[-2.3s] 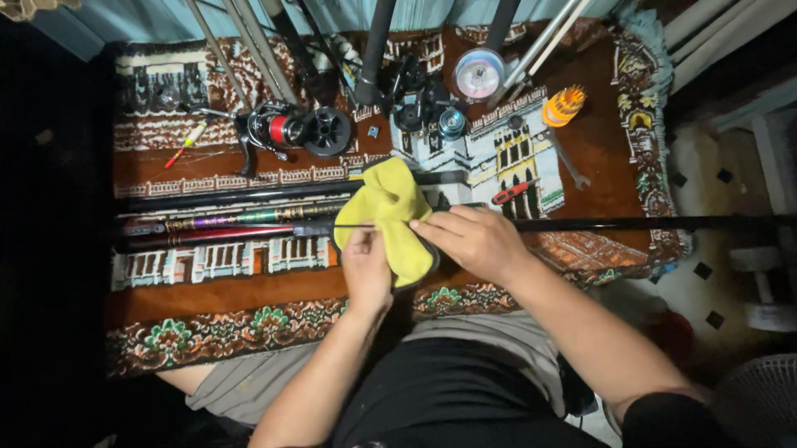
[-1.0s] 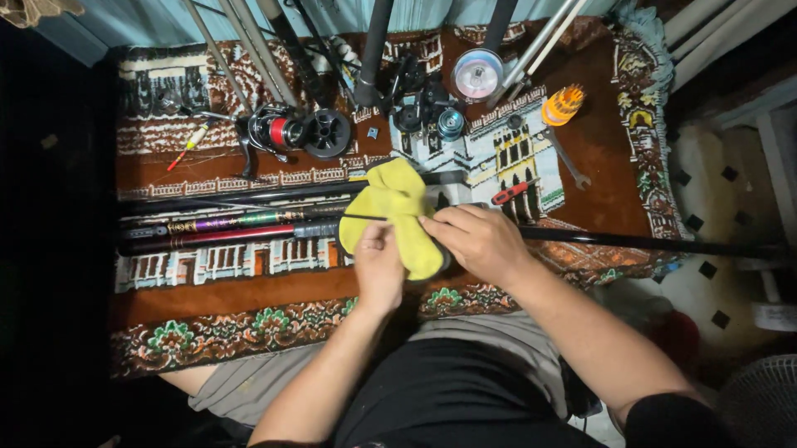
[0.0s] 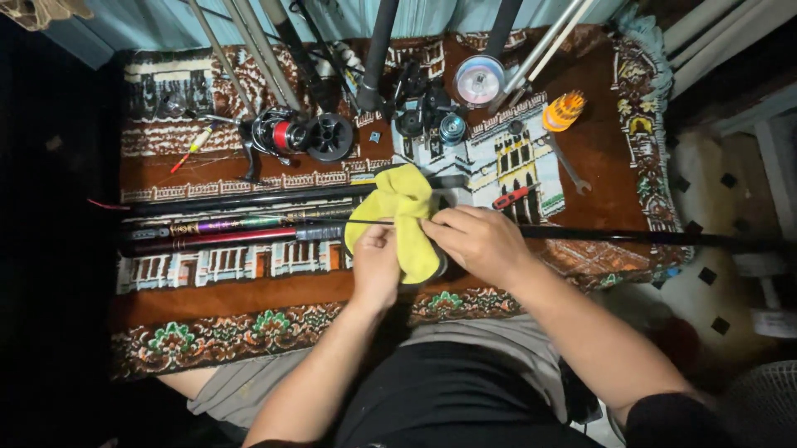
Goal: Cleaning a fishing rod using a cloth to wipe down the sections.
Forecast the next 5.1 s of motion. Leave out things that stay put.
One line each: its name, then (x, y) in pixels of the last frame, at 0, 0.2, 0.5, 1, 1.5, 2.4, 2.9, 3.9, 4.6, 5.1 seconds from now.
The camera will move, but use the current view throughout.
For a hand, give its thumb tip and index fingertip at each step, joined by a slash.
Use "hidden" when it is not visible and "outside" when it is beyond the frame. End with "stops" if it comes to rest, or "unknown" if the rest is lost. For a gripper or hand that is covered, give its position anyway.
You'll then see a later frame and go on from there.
yellow cleaning cloth: (401, 217) (393, 212) (398, 214) (380, 207) (397, 210) (405, 217) (411, 221) (410, 219) (405, 215) (397, 214)
black telescopic fishing rod with red tip: (530, 231) (537, 227) (539, 228) (549, 223) (540, 220) (544, 224) (546, 224) (537, 230) (530, 228) (539, 226)
left hand: (403, 221)/(402, 224) (368, 212)/(371, 218) (381, 211)/(380, 215) (351, 199)/(354, 205) (380, 203)/(382, 207) (401, 223)/(383, 190) (417, 234)/(395, 201) (417, 226)/(411, 216) (414, 223)/(415, 219) (364, 212)/(369, 214)
right hand: (433, 233)/(424, 226) (442, 224)/(432, 217) (443, 227)/(436, 223) (452, 216)/(440, 211) (442, 216)/(431, 211) (447, 214)/(436, 209) (449, 212)/(436, 207) (434, 220)/(430, 213) (427, 221)/(424, 222) (442, 220)/(428, 213)

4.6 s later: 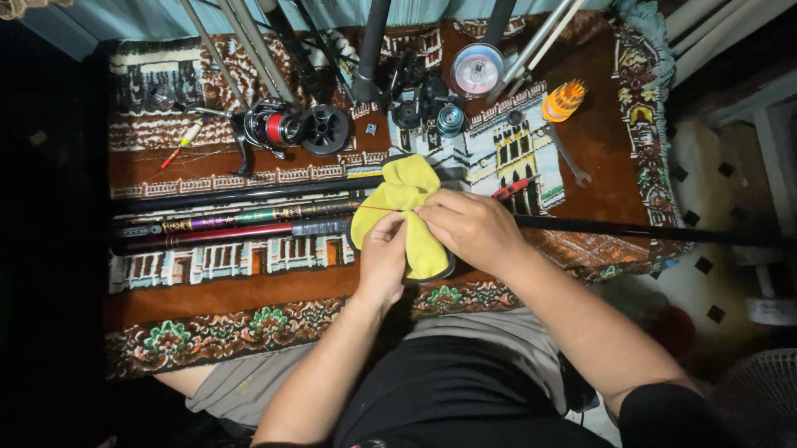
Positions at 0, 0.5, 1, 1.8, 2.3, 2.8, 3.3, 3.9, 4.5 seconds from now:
yellow cleaning cloth: (403, 209) (395, 209) (373, 200) (399, 212) (393, 211) (390, 208) (396, 210) stops
black telescopic fishing rod with red tip: (530, 221) (539, 219) (550, 215) (537, 230) (541, 232) (543, 237) (529, 234) (523, 239) (526, 240)
left hand: (413, 217)/(413, 213) (361, 207)/(367, 208) (334, 197)/(338, 192) (393, 213)/(396, 216) (384, 209)/(389, 209) (366, 204)/(368, 208) (380, 215)/(379, 210) (382, 213)/(379, 206) (383, 212)/(381, 203)
right hand: (426, 215)/(423, 216) (441, 214)/(427, 207) (456, 213)/(436, 205) (446, 224)/(425, 215) (448, 225)/(429, 218) (444, 229)/(426, 218) (432, 227)/(413, 219) stops

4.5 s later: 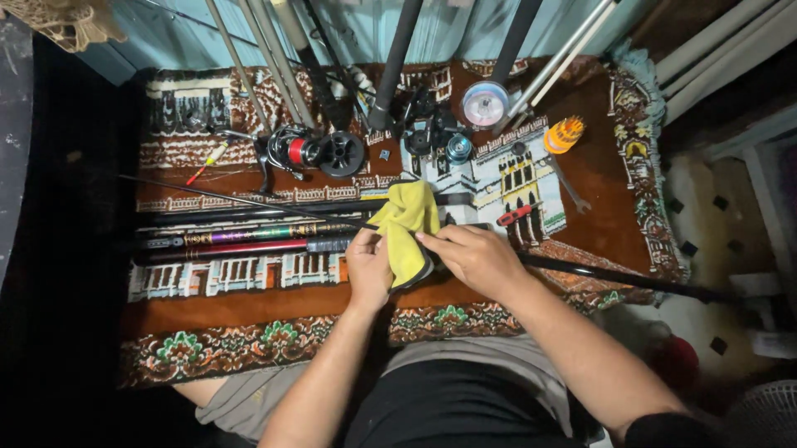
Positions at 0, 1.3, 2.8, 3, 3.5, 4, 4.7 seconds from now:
black telescopic fishing rod with red tip: (530, 259) (535, 262) (548, 249) (546, 253) (553, 252) (562, 252) (559, 234)
left hand: (393, 230)/(391, 222) (395, 239)/(395, 240) (394, 233)/(394, 235) (416, 239)/(416, 242) (418, 237)/(419, 242) (409, 233)/(413, 235) (393, 209)/(393, 210)
right hand: (439, 246)/(421, 239) (448, 248)/(428, 240) (458, 243)/(442, 237) (455, 249)/(441, 244) (464, 246)/(447, 240) (473, 244)/(452, 236) (464, 222)/(445, 213)

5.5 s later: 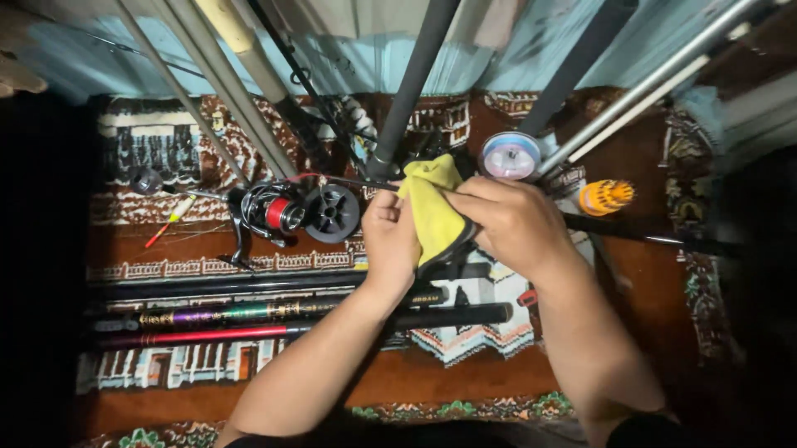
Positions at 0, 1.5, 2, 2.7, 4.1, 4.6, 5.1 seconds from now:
yellow cleaning cloth: (433, 209) (429, 199) (434, 198) (421, 189) (416, 192) (428, 200) (417, 194)
black telescopic fishing rod with red tip: (580, 223) (556, 200) (552, 195) (556, 181) (544, 199) stops
left hand: (409, 193)/(411, 196) (422, 194)/(425, 193) (436, 201)/(437, 186) (406, 184)/(408, 179) (407, 192)/(417, 186) (420, 196)/(427, 192) (417, 196)/(425, 191)
right hand: (462, 209)/(443, 202) (454, 187)/(438, 181) (449, 178)/(446, 178) (454, 181)/(436, 171) (456, 204)/(434, 195) (474, 207)/(443, 203) (468, 201)/(439, 199)

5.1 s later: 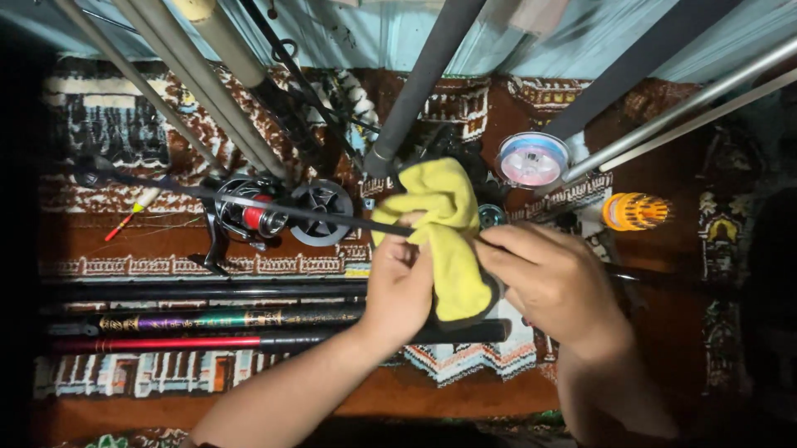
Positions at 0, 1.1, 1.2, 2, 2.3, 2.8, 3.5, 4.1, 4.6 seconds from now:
yellow cleaning cloth: (442, 234) (442, 232) (442, 234) (438, 232) (448, 239) (442, 237) (446, 233) (425, 222) (423, 222)
black telescopic fishing rod with red tip: (613, 271) (492, 235) (491, 236) (505, 238) (494, 242) (496, 236) (615, 271) (636, 271) (641, 278)
left hand: (443, 236)/(453, 230) (428, 226)/(422, 228) (432, 230)/(429, 230) (431, 230)/(430, 211) (442, 236)/(445, 233) (435, 234)/(438, 221) (441, 221)/(440, 215) (405, 211)/(403, 215) (392, 207)/(397, 219)
right hand: (508, 252)/(471, 246) (497, 243)/(467, 232) (494, 247)/(465, 234) (494, 249)/(476, 230) (492, 254)/(468, 239) (494, 246)/(470, 234) (488, 249)/(463, 235) (496, 241)/(476, 219) (497, 242)/(478, 223)

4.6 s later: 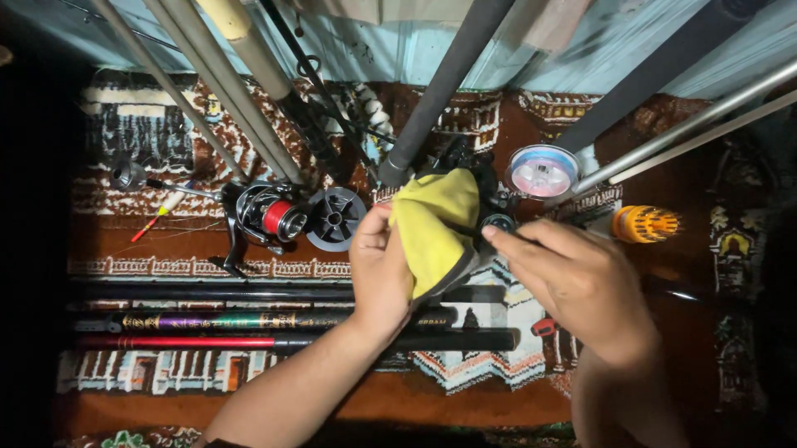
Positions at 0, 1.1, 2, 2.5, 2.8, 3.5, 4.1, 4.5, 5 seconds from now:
yellow cleaning cloth: (436, 229) (469, 240) (486, 267) (471, 249) (439, 226) (414, 217) (416, 228) (406, 226) (400, 226)
black telescopic fishing rod with red tip: (650, 286) (646, 302) (652, 296) (640, 292) (654, 285) (489, 235) (478, 245) (477, 236) (479, 232)
left hand: (406, 214)/(411, 226) (466, 242)/(473, 249) (496, 274)/(511, 256) (465, 247)/(477, 239) (409, 211)/(416, 204) (380, 214)/(388, 212) (405, 229)/(396, 226) (372, 218)/(381, 209) (369, 209)/(375, 212)
right hand: (508, 249)/(490, 230) (501, 266)/(523, 274) (511, 236)/(518, 225) (496, 255)/(484, 246) (502, 249)/(496, 222) (514, 250)/(502, 240) (496, 259)/(485, 240) (505, 252)/(495, 237) (506, 252)/(500, 232)

